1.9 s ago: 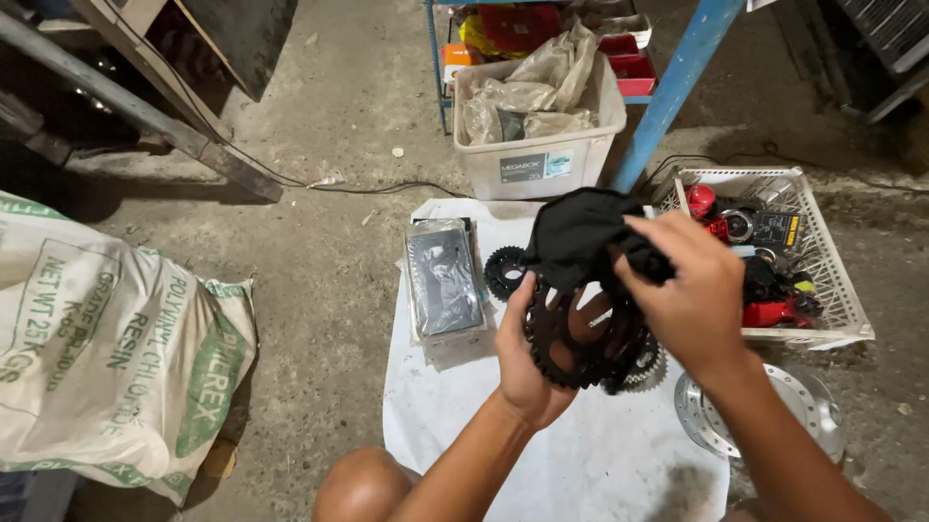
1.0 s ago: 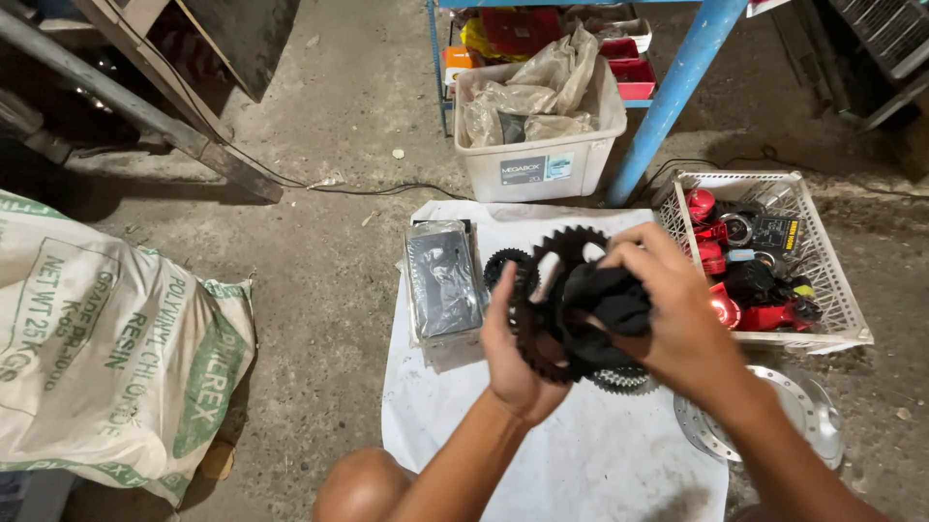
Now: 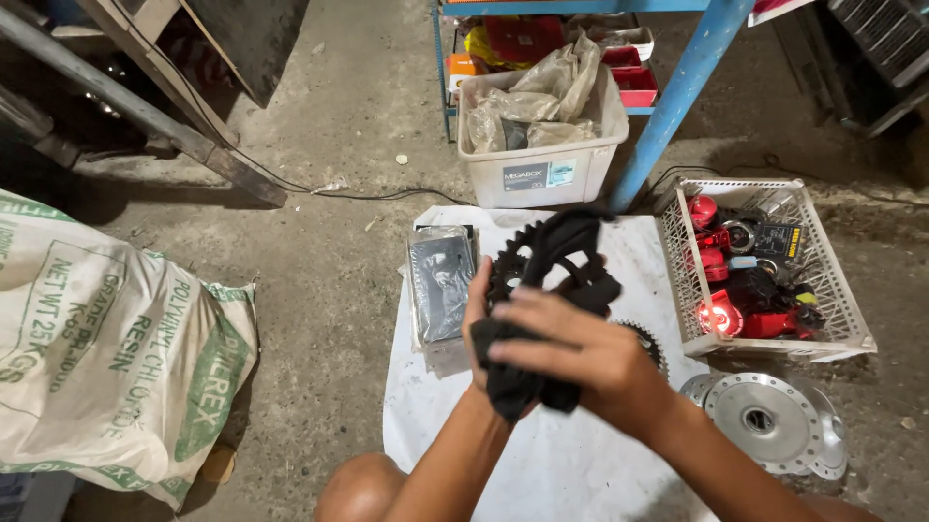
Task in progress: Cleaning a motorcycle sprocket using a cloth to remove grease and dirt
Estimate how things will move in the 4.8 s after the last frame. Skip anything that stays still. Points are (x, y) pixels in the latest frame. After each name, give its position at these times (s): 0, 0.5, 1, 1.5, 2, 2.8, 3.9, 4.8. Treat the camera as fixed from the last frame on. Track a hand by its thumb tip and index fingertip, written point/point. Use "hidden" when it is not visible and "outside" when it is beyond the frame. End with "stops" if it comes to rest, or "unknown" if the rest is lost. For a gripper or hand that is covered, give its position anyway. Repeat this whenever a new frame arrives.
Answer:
large black sprocket: (546, 287) (580, 325) (555, 306) (562, 312) (557, 302) (534, 281) (542, 297) (574, 318)
black cloth: (534, 348) (608, 247) (524, 309) (556, 291) (587, 290) (538, 337) (566, 294) (596, 261)
left hand: (484, 264)/(520, 297) (529, 274)/(596, 260) (508, 268)/(566, 248) (518, 282)/(571, 273) (507, 264)/(571, 252) (469, 253)/(530, 268) (488, 260)/(549, 250) (529, 272)/(583, 263)
right hand: (538, 370)/(498, 353) (656, 267)/(626, 207) (526, 308)/(519, 284) (562, 299)/(559, 256) (583, 289)/(578, 258) (550, 352)/(535, 321) (576, 302)/(560, 270) (613, 277)/(593, 244)

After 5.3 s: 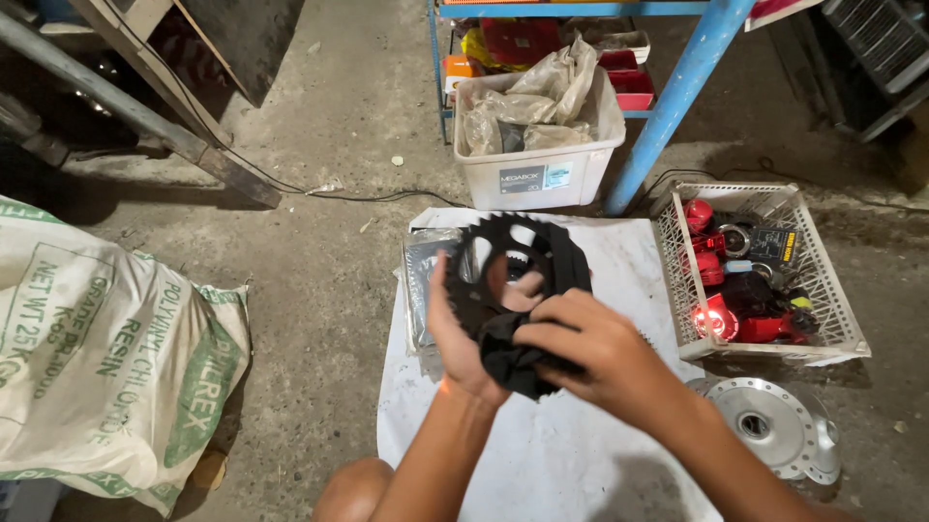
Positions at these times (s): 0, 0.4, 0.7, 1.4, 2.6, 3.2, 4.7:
large black sprocket: (511, 284) (511, 281) (500, 276) (514, 281) (531, 291) (569, 314) (579, 284)
black cloth: (523, 354) (581, 296) (548, 324) (559, 326) (593, 296) (623, 308) (644, 294)
left hand: (443, 251)/(503, 252) (442, 253)/(517, 226) (424, 247)/(499, 215) (445, 253)/(525, 222) (472, 255)/(528, 250) (534, 277)/(590, 262) (571, 299)/(582, 286)
right hand: (531, 360)/(516, 341) (596, 302)/(578, 271) (563, 343)/(542, 307) (572, 336)/(557, 309) (611, 281)/(602, 254) (615, 278)/(623, 258) (647, 291)/(641, 243)

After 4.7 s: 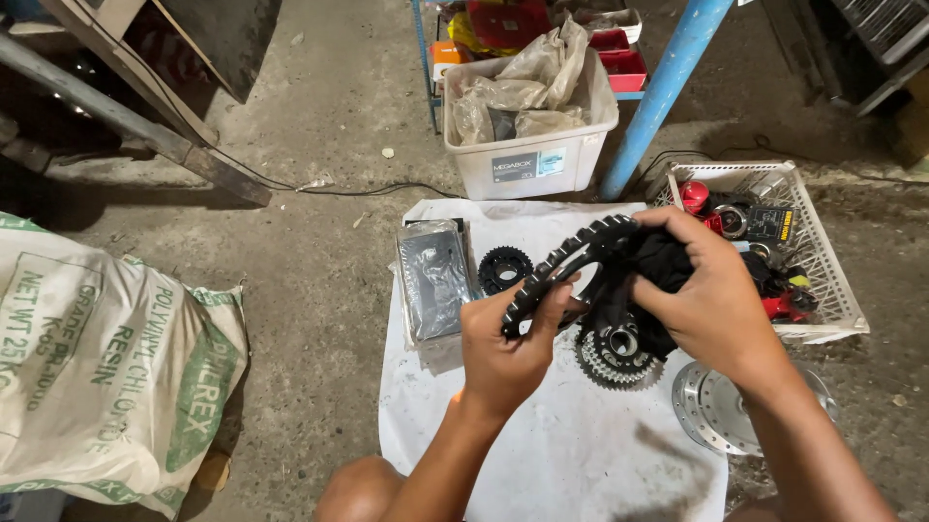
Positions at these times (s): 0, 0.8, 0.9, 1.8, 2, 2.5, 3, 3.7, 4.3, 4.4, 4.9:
large black sprocket: (572, 276) (572, 282) (573, 284) (568, 280) (575, 291) (574, 288) (566, 284) (573, 286) (576, 291) (578, 292) (565, 295)
black cloth: (639, 283) (626, 304) (621, 314) (680, 266) (682, 258) (664, 250) (650, 255) (666, 263) (661, 254) stops
left hand: (563, 292)/(574, 278) (555, 294)/(570, 301) (558, 295)/(570, 292) (543, 263)/(564, 314) (562, 280)/(572, 337) (570, 296)/(575, 297) (560, 294)/(568, 312) (560, 286)/(568, 322) (566, 297)/(561, 338) (570, 298)/(566, 333) (563, 304)/(555, 338)
right hand: (642, 280)/(634, 231) (599, 279)/(602, 247) (596, 277)/(595, 239) (703, 195)/(688, 213) (685, 201)/(686, 198) (619, 254)/(630, 223) (612, 256)/(618, 222) (663, 223)/(663, 213) (618, 270)/(620, 237) (622, 264)/(619, 238) (610, 277)/(608, 241)

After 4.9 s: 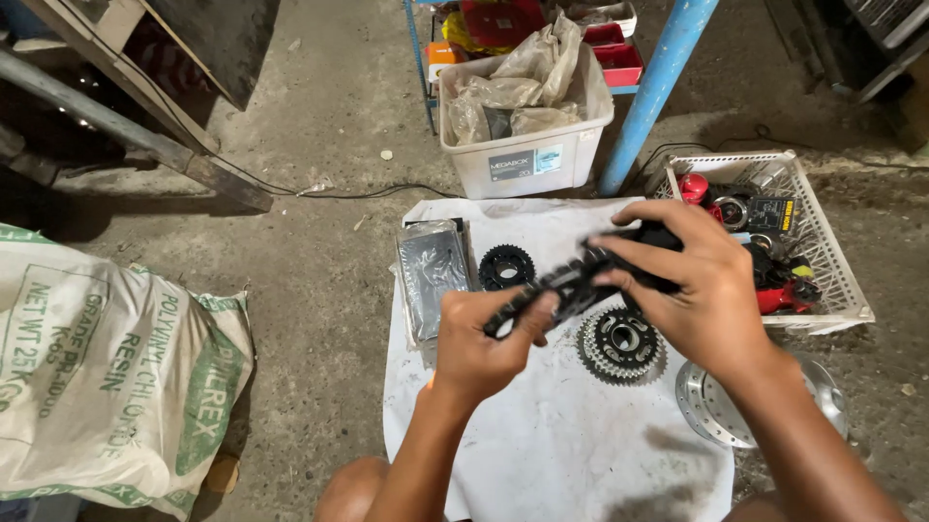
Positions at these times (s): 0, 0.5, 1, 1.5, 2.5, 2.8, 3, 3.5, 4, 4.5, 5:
black cloth: (642, 252) (654, 254) (645, 250) (637, 246) (626, 248) (629, 246) (637, 249) (606, 266) (635, 263) (598, 265) (604, 288)
left hand: (550, 302)/(545, 336) (549, 282)/(550, 323) (564, 302)/(548, 345) (561, 297)/(552, 335) (564, 291)/(546, 343) (565, 291)/(542, 341) (561, 287)/(550, 342) (555, 281)/(547, 341) (552, 284)/(543, 335) (563, 288)/(561, 322) (563, 287)/(553, 322)
right hand: (597, 273)/(594, 238) (607, 254)/(624, 232) (602, 273)/(595, 237) (606, 252)/(596, 236) (602, 264)/(585, 230) (605, 245)/(588, 240) (603, 243)/(603, 234) (585, 270)/(578, 243) (634, 234)/(638, 208) (590, 244)/(581, 236) (574, 273)/(568, 235)

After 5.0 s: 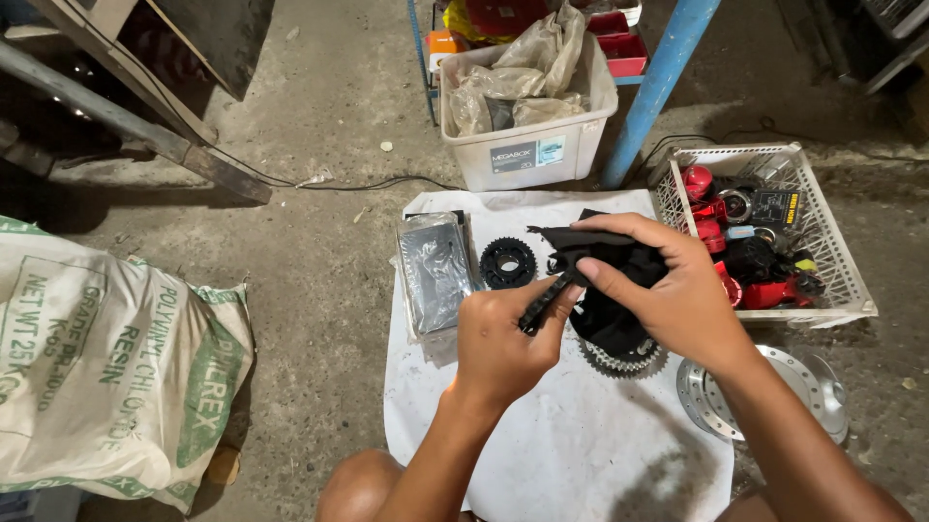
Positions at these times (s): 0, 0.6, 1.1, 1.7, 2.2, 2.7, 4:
black cloth: (613, 281) (620, 293) (619, 296) (624, 293) (633, 299) (638, 299) (611, 323)
left hand: (572, 280)/(561, 315) (582, 294)/(558, 317) (583, 293)/(557, 325) (580, 296)/(567, 301) (582, 305)/(564, 304) (586, 305)/(574, 291) (564, 302)/(562, 297)
right hand: (582, 266)/(578, 227) (586, 263)/(581, 237) (589, 263)/(581, 236) (597, 246)/(580, 231) (595, 276)/(572, 253) (620, 239)/(602, 220) (586, 274)/(564, 256)

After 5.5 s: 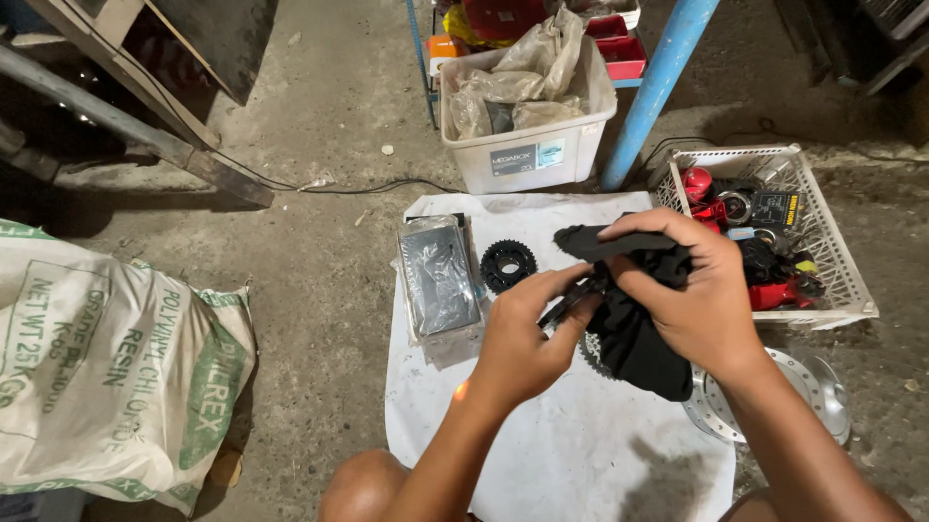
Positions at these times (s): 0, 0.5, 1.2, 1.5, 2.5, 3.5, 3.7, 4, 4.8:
large black sprocket: (575, 296) (567, 288) (554, 287) (563, 291) (561, 288) (555, 288) (555, 288) (561, 290) (554, 293)
black cloth: (636, 307) (619, 310) (610, 311) (619, 307) (611, 309) (612, 322) (612, 326) (610, 326) (621, 326)
left hand: (590, 300)/(593, 270) (565, 284)/(578, 273) (527, 314)/(554, 282) (534, 319)/(557, 295) (551, 312)/(554, 308) (530, 313)/(544, 313) (532, 308)/(551, 306) (550, 296)/(563, 295) (553, 293)/(566, 281)
right hand: (610, 263)/(606, 228) (588, 277)/(586, 231) (588, 269)/(569, 235) (596, 271)/(578, 246) (590, 275)/(573, 256) (583, 284)/(558, 258) (578, 278)/(552, 256) (576, 277)/(567, 270) (575, 265)/(548, 254)

